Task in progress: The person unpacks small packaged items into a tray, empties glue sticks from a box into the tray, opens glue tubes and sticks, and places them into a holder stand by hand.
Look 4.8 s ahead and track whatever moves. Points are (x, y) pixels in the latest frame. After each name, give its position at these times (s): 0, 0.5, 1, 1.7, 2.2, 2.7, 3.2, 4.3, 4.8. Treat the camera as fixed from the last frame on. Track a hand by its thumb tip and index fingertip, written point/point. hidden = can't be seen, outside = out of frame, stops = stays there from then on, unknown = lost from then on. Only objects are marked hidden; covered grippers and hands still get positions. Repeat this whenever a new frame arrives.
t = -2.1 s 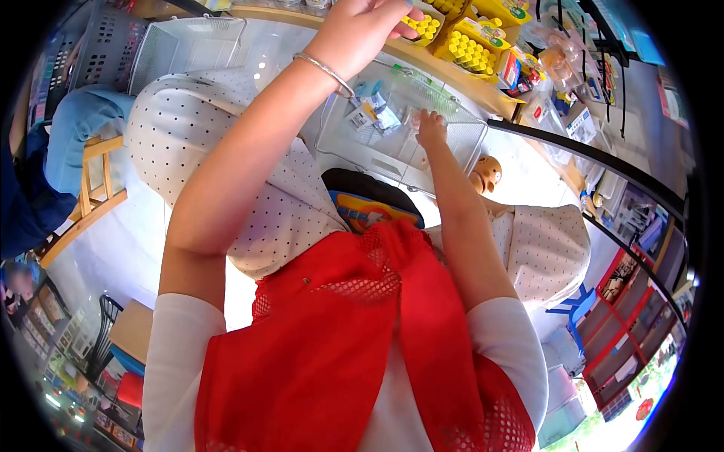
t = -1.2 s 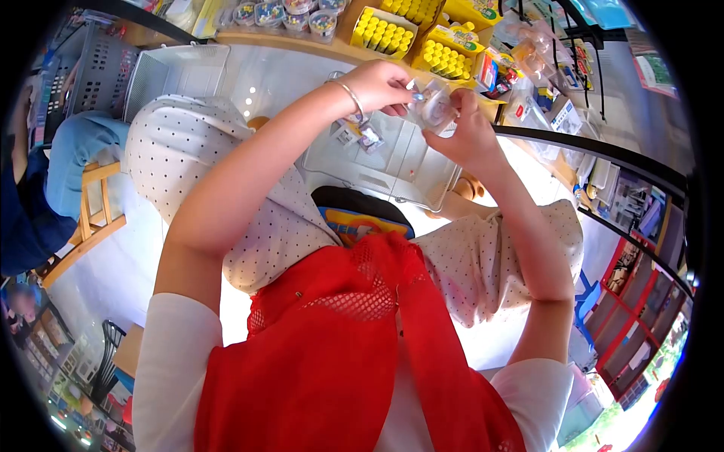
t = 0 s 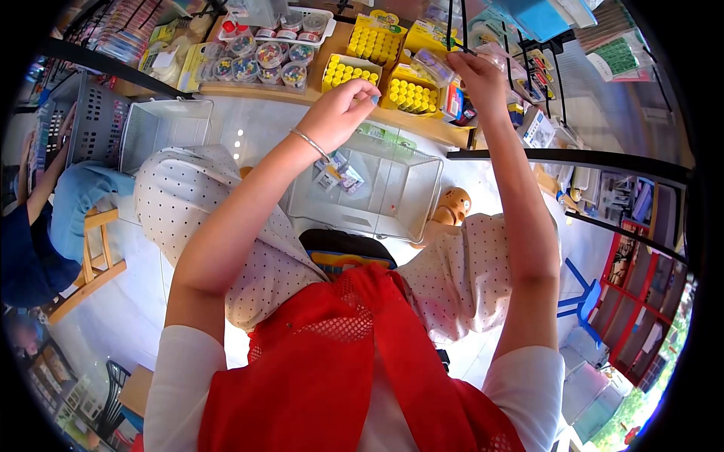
clear packet with purple item: (351, 182) (351, 182) (351, 182) (348, 177) (386, 152) (397, 137) (435, 69) (430, 46) hidden
left hand: (371, 103)/(374, 98) (369, 106)/(371, 101) (358, 98)/(360, 91) (311, 62)/(310, 57) (370, 131)/(371, 130) (385, 124)/(387, 118) (370, 103)/(374, 99) (366, 102)/(371, 101) unknown
right hand: (452, 57)/(453, 56) (455, 47)/(453, 44) (457, 40)/(460, 39) (350, 191)/(361, 174) (379, 179)/(409, 137) (409, 129)/(407, 123) (453, 58)/(452, 55) (453, 40)/(451, 39) unknown

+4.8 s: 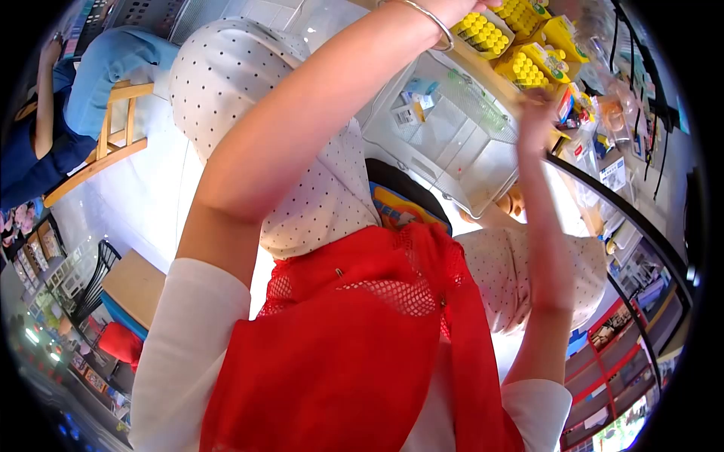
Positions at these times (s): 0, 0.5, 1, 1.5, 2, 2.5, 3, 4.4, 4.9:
small yellow packet: (408, 114) (411, 107) (547, 152) (554, 94) (558, 98) (553, 114) (550, 149) (624, 162) (626, 164)

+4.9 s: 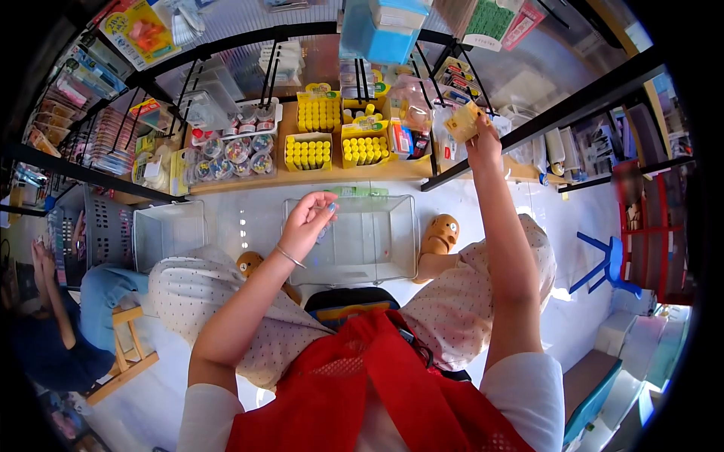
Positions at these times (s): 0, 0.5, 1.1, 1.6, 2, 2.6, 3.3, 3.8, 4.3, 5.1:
small yellow packet: (463, 122) (461, 97) hidden hidden hidden hidden hidden hidden hidden hidden
small blue packet: hidden hidden (288, 228) (299, 226) (324, 209) (458, 120) (459, 112) hidden hidden (462, 106)
left hand: (330, 208)/(334, 199) (324, 204)/(328, 196) (275, 173)/(283, 168) (238, 169)/(248, 163) (259, 169)/(270, 163) (278, 180)/(286, 175) (285, 184)/(294, 179) (271, 170)/(281, 166) (216, 183)/(226, 175) (312, 204)/(317, 194)
right hand: (483, 116)/(478, 112) (474, 98)/(469, 99) (402, 169)/(400, 175) (315, 222)/(316, 225) (367, 201)/(367, 200) (482, 114)/(478, 117) (461, 115)/(460, 121) (331, 251)/(333, 232) (321, 240)/(335, 227) (334, 221)/(328, 200)

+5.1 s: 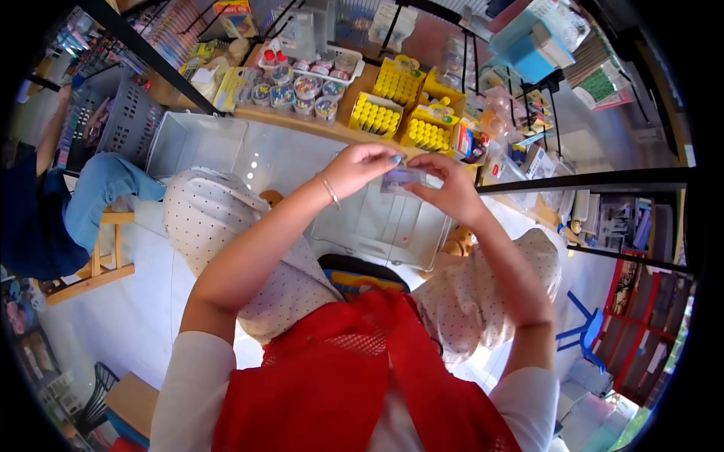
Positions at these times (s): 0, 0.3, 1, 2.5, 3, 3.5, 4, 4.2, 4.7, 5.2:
clear packet with purple item: (403, 181) (411, 162) (383, 72) (387, 45) (371, 69) hidden hidden hidden hidden hidden
yellow display box of glue sticks: (430, 131) (430, 131) (430, 131) (430, 131) (430, 131) (430, 131) (429, 131) (427, 136) (426, 147) (395, 183)
left hand: (393, 163)/(397, 155) (387, 136)/(388, 135) (375, 62)/(373, 58) (374, 33)/(371, 27) (358, 73)/(352, 62) (388, 126)/(387, 110) (383, 142)/(386, 127) (381, 146)/(386, 129) (381, 181)/(375, 140) (372, 199)/(384, 158)
right hand: (410, 187)/(411, 165) (414, 184)/(412, 154) (437, 239)/(440, 223) (436, 224)/(441, 209) (436, 231)/(434, 220) (434, 154)/(435, 159) (436, 148)/(432, 158) (438, 153)/(435, 153) (445, 169)/(439, 169) (412, 195)/(398, 196)

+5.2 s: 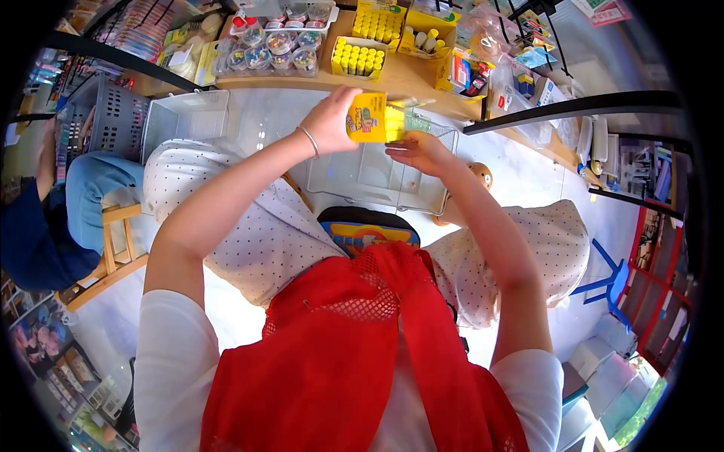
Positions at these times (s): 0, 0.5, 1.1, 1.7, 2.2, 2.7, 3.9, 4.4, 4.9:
yellow display box of glue sticks: (378, 118) (372, 145) (372, 146) (364, 93) (400, 105) (402, 115) (381, 91) (398, 110) (400, 107)
yellow glue stick: hidden hidden hidden hidden (385, 136) (387, 143) (415, 142) hidden hidden
yellow glue stick: hidden hidden hidden hidden hidden hidden (366, 117) (384, 137) (386, 136)
left hand: (357, 139)/(363, 92) (353, 144)/(374, 129) (359, 143)/(377, 128) (343, 118)/(336, 77) (376, 153)/(358, 87) (383, 161)/(373, 101) (359, 138)/(344, 86) (369, 153)/(362, 93) (369, 153)/(364, 95)
right hand: (406, 131)/(392, 135) (377, 129)/(358, 123) (373, 133)/(355, 128) (390, 97)/(384, 102) (403, 150)/(398, 128) (402, 164)/(390, 147) (439, 140)/(439, 127) (404, 149)/(391, 133) (405, 149)/(393, 128)

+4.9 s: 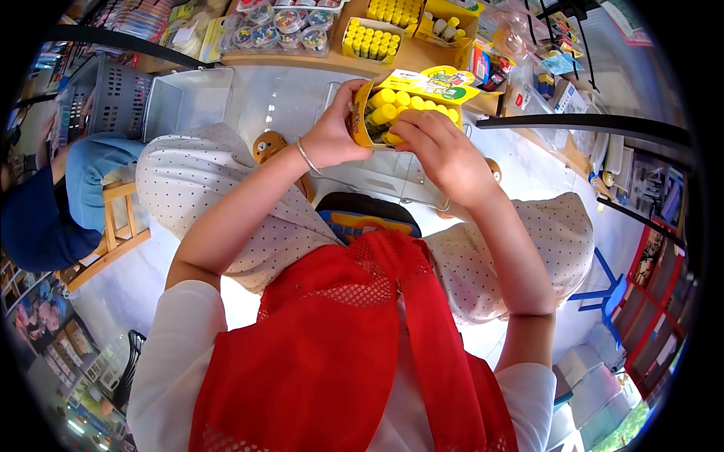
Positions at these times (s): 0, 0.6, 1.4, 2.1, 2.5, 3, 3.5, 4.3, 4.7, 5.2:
yellow display box of glue sticks: (409, 112) (387, 86) (401, 108) (383, 82) (397, 99) (398, 98) (380, 81) (390, 99) (392, 100) (381, 81)
yellow glue stick: (393, 137) (400, 160) (355, 166) stops
yellow glue stick: hidden (384, 105) (396, 136) (393, 149) (384, 148) (373, 146) stops
yellow glue stick: hidden (400, 105) (397, 105) (395, 106) (404, 128) (406, 133) (410, 159) (365, 156) stops
yellow glue stick: hidden (415, 105) (413, 106) (412, 107) (410, 105) (409, 103) (407, 102) (412, 130) (410, 128) (385, 160)
left hand: (374, 149)/(373, 86) (362, 125)/(349, 71) (366, 143)/(363, 75) (353, 123)/(343, 57) (364, 136)/(359, 66) (362, 139)/(356, 70) (351, 120)/(339, 54) (360, 132)/(349, 68) (363, 136)/(352, 70) (354, 121)/(340, 59)
right hand: (412, 151)/(401, 129) (443, 137)/(442, 118) (409, 149)/(404, 129) (436, 143)/(443, 122) (421, 141)/(416, 120) (417, 141)/(416, 118) (424, 162)/(435, 148) (423, 143)/(425, 125) (418, 141)/(429, 119) (420, 145)/(430, 131)

